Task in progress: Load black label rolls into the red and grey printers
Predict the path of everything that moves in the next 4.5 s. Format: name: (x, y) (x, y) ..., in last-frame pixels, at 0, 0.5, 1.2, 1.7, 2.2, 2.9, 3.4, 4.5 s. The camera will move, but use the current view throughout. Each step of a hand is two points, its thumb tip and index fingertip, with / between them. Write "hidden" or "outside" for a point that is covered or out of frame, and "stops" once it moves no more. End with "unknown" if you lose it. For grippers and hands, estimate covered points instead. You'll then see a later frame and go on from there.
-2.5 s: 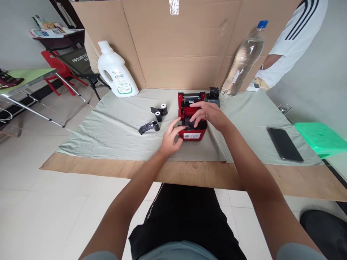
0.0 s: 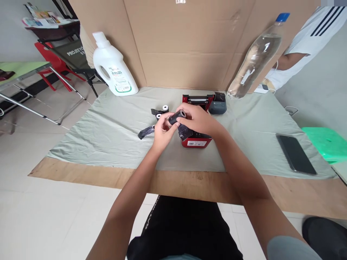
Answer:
black label roll: (177, 118) (177, 118) (172, 118) (165, 123) (166, 124) (166, 124) (168, 123) (164, 123)
left hand: (179, 123)/(174, 115) (179, 123)/(175, 115) (179, 123)/(171, 117) (182, 134)/(171, 110) (183, 132)/(172, 110) (182, 130)/(172, 112) (172, 125)/(169, 111) (172, 119)/(167, 119)
right hand: (180, 119)/(177, 117) (181, 121)/(177, 118) (176, 117)/(178, 116) (173, 115)/(169, 116) (174, 127)/(172, 121) (173, 119)/(170, 118) (175, 116)/(175, 115) (169, 118)/(165, 115)

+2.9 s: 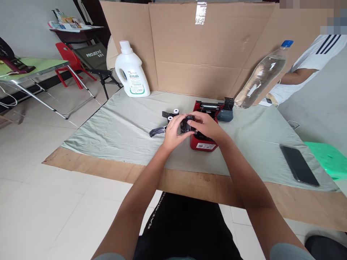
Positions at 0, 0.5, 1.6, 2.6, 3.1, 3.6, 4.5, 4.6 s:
black label roll: (188, 124) (190, 122) (186, 122) (154, 121) (155, 122) stops
black label roll: (170, 119) (170, 119) (170, 119) (170, 119) (170, 119) (170, 119) (180, 114) (192, 116)
left hand: (195, 133)/(187, 115) (187, 126)/(184, 114) (186, 122)/(181, 121) (154, 121)/(151, 119) unknown
right hand: (188, 122)/(185, 120) (190, 119)/(189, 118) (185, 120)/(181, 118) (206, 111)/(208, 100) (207, 110)/(209, 98) (235, 97)/(241, 83) (211, 113)/(210, 112) (205, 114)/(203, 115)

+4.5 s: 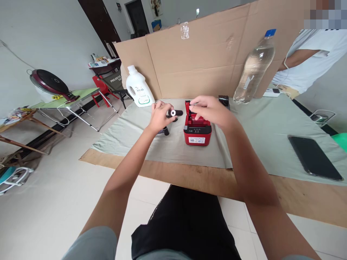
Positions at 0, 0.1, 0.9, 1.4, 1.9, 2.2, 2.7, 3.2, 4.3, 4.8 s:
red label printer: (197, 127) (197, 127) (197, 127) (197, 127) (197, 127) (197, 127) (197, 127) (197, 128) (198, 129) (195, 107)
black label roll: (172, 113) (179, 113) (197, 121) (196, 122) (195, 123) (195, 123) (195, 125) (195, 125) hidden hidden
left hand: (175, 117)/(173, 112) (183, 116)/(180, 113) (190, 129)/(188, 127) (190, 130)/(194, 131) (191, 132)/(195, 132) stops
right hand: (188, 107)/(189, 106) (186, 109)/(187, 111) (200, 116)/(192, 114) (196, 124)/(191, 120) (196, 124)/(192, 123) (198, 120)/(198, 121) (205, 106)/(204, 110) unknown

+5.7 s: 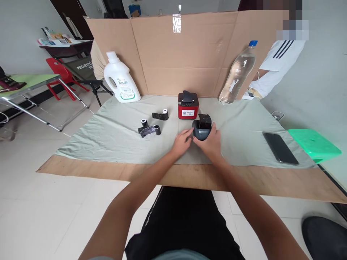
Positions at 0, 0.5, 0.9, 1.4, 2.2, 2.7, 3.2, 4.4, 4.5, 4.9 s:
grey label printer: (202, 129) (199, 140) (198, 141) (198, 141) (198, 142) (198, 142) (197, 142) (194, 141) (194, 140) (200, 135)
left hand: (189, 137)/(194, 128) (184, 142)/(190, 133) (184, 141)/(192, 134) (184, 141)/(191, 135) (185, 142)/(191, 134) (183, 141)/(187, 127) (184, 140)/(189, 134) (189, 127)/(192, 134) (191, 124)/(196, 133) (194, 125)/(200, 130)
right hand: (195, 137)/(214, 123) (189, 143)/(207, 130) (188, 143)/(205, 131) (188, 144)/(205, 131) (188, 143)/(206, 130) (189, 143)/(207, 129) (189, 144)/(206, 129) (192, 142)/(206, 127) (193, 142)/(206, 127) (196, 142)/(209, 129)

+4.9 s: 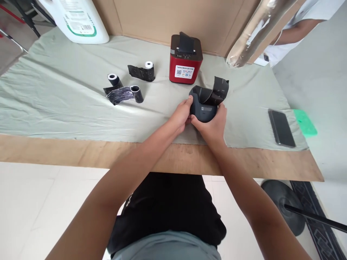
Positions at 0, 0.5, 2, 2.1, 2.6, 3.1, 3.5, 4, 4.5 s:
grey label printer: (204, 105) (202, 104) (201, 103) (201, 104) (206, 103) (200, 109) (198, 110) (191, 108) (192, 108)
left hand: (192, 91)/(198, 100) (190, 90)/(197, 100) (194, 93)/(192, 104) (195, 93)/(190, 105) (196, 96)/(193, 106) (186, 103)/(190, 92) (187, 101)/(190, 91) (179, 93)/(181, 92) (178, 96)/(180, 88)
right hand: (192, 116)/(212, 99) (189, 118)/(211, 100) (192, 117)/(212, 98) (192, 117)/(213, 98) (194, 117)/(215, 97) (189, 120)/(214, 97) (186, 122)/(211, 98) (182, 123)/(201, 103) (194, 115)/(202, 110)

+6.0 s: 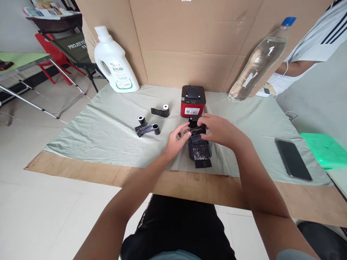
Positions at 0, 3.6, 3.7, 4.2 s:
black label roll: (197, 131) (188, 136) (187, 137) (184, 128)
right hand: (204, 134)/(201, 131) (186, 128)/(186, 127) (185, 129)/(185, 127) (185, 129)/(186, 124)

